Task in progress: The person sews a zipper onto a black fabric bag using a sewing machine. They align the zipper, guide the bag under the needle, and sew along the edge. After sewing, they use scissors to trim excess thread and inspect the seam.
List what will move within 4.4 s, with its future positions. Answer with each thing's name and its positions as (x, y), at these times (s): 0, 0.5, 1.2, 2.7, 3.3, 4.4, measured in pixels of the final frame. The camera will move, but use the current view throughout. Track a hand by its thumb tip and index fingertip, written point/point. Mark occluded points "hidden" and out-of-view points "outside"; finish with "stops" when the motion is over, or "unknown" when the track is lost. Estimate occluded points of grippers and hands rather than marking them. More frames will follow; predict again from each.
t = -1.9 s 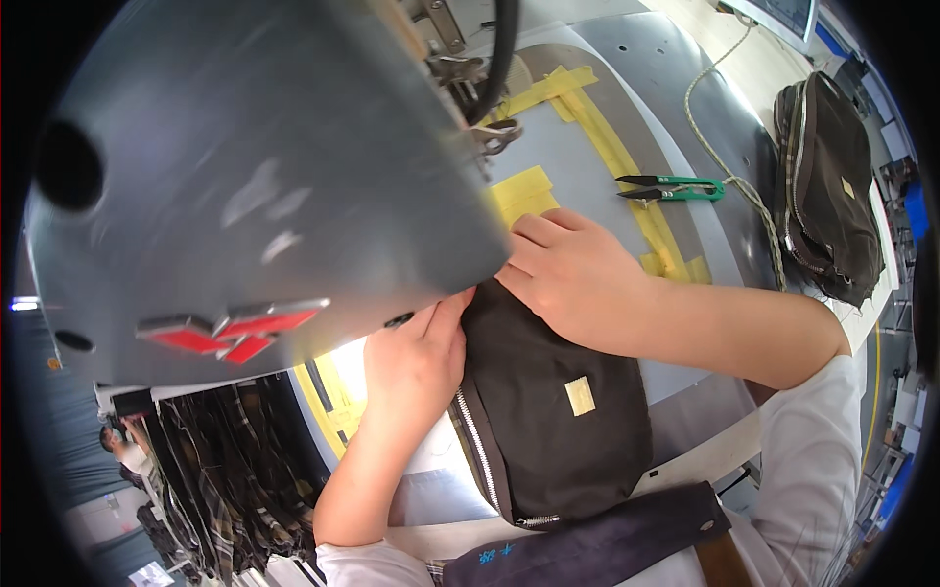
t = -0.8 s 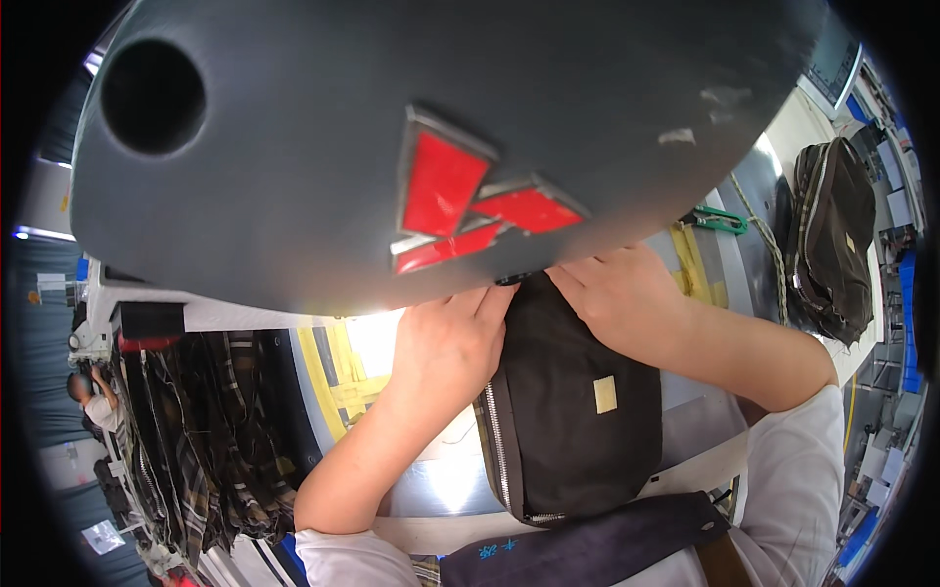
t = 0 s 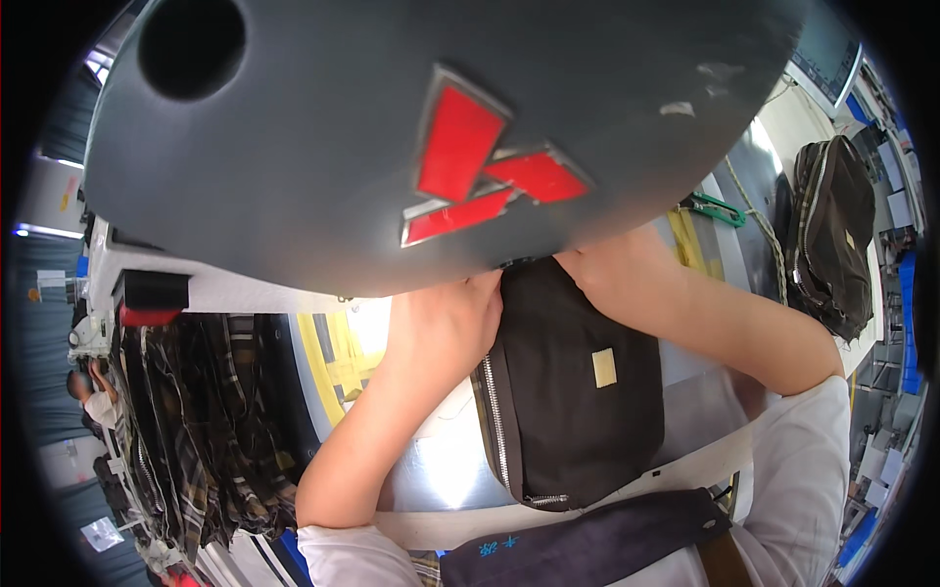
black zippered fabric bag: (570, 382) (571, 380) (597, 392) (580, 460) (589, 450) (579, 448)
green thread snips: (711, 207) (711, 207) (711, 207) (569, 290) (626, 306) (534, 341)
left hand: (482, 280)/(502, 251) (482, 278)/(504, 251) (517, 292)/(502, 270) (545, 402)/(528, 396) (553, 383)/(539, 346) (485, 337)/(496, 341)
right hand: (573, 260)/(561, 239) (572, 259)/(560, 237) (594, 275)/(573, 272) (582, 312)/(599, 282) (608, 341)/(620, 305) (606, 379)/(589, 362)

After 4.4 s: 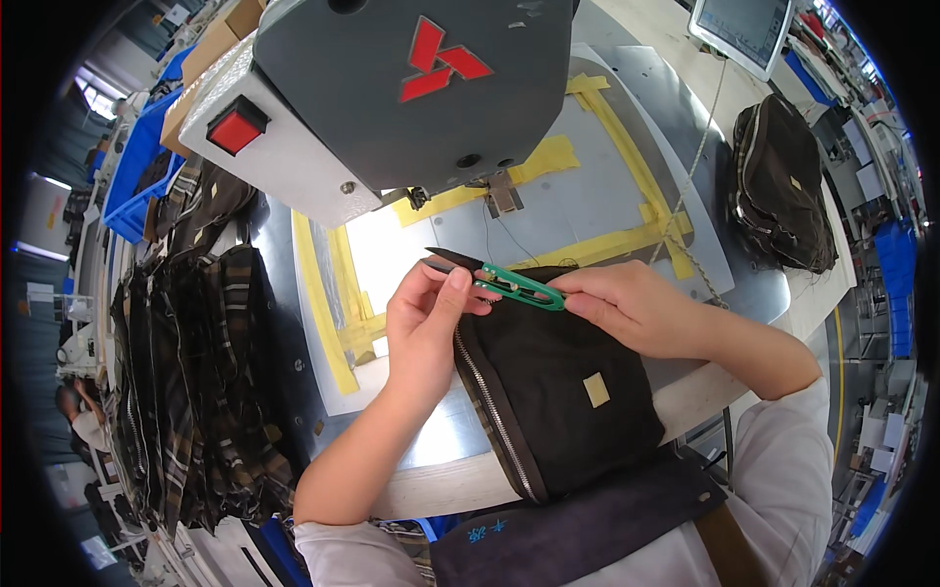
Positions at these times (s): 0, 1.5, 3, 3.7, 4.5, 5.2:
green thread snips: (502, 282) (516, 306) (476, 271) (486, 280) (539, 301) (532, 251)
left hand: (458, 271)/(468, 279) (486, 288)/(487, 293) (440, 256)/(445, 273) (465, 266)/(459, 283) (506, 314)/(489, 287) (513, 338)/(505, 333)
right hand: (569, 303)/(553, 295) (537, 314)/(526, 308) (545, 294)/(537, 291) (537, 301)/(539, 287) (535, 314)/(510, 293) (547, 255)/(554, 239)

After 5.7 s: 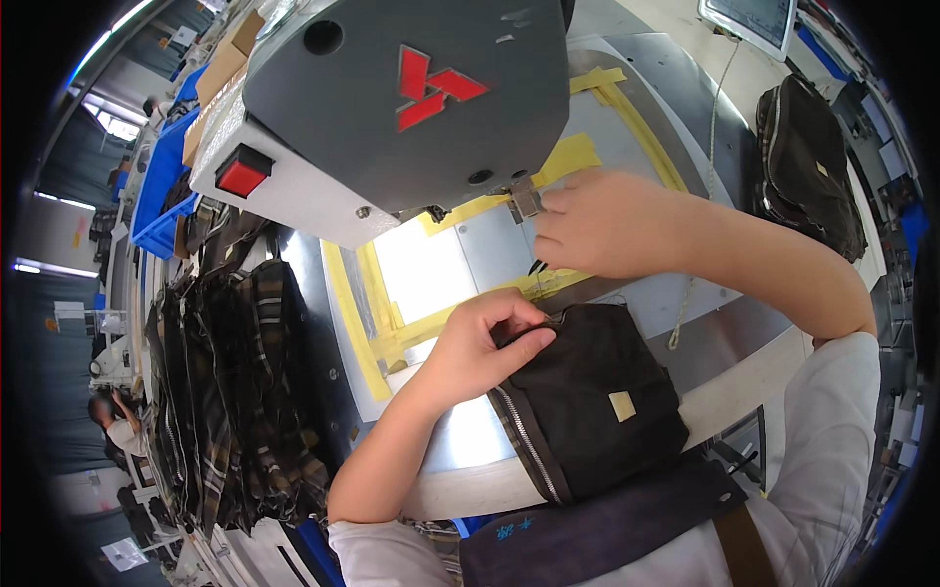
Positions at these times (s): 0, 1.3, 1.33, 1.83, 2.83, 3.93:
black zippered fabric bag: (587, 399) (596, 380) (596, 379) (591, 378) (576, 400) (571, 389)
green thread snips: (545, 263) (656, 172) stops
left hand: (547, 336)/(538, 332) (547, 324)/(526, 318) (547, 323)/(527, 317) (529, 315)/(516, 307) (514, 343)/(522, 328) (511, 314)/(511, 290)
right hand: (566, 253)/(565, 245) (543, 293)/(553, 297) (543, 290)/(552, 295) (545, 300)/(547, 281) (568, 346)/(582, 343) (543, 293)/(550, 302)

